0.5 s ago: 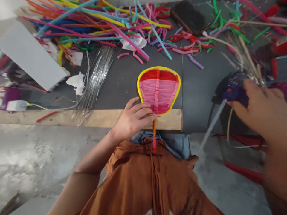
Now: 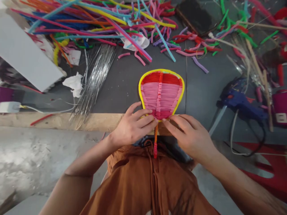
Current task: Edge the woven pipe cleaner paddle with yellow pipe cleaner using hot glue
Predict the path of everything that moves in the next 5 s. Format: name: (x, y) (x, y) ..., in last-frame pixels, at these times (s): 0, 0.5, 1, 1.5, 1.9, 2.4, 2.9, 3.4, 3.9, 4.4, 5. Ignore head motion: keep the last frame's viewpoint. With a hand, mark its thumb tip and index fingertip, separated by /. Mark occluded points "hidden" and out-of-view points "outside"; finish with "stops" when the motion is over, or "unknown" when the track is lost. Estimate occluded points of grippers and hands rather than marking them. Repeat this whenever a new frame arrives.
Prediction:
left hand: (150, 124)/(158, 122) (151, 123)/(157, 122) (149, 124)/(156, 123) (149, 125)/(156, 124) (144, 123)/(155, 121) (148, 125)/(154, 125) (150, 125)/(156, 123) (150, 123)/(156, 123) (146, 122)/(155, 122) (145, 121)/(150, 120) (139, 115)/(140, 117)
right hand: (175, 129)/(163, 121) (177, 128)/(163, 121) (181, 126)/(170, 117) (171, 129)/(159, 122) (174, 129)/(160, 121) (180, 126)/(169, 116) (170, 127)/(162, 122) (168, 128)/(159, 123) (182, 128)/(179, 121) (161, 129)/(156, 123) (161, 130)/(155, 124)

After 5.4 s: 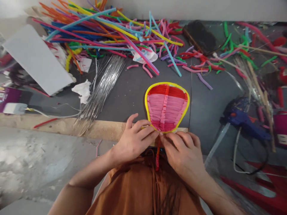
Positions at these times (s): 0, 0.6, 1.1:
left hand: (150, 135)/(158, 133) (151, 137)/(159, 134) (149, 134)/(149, 135)

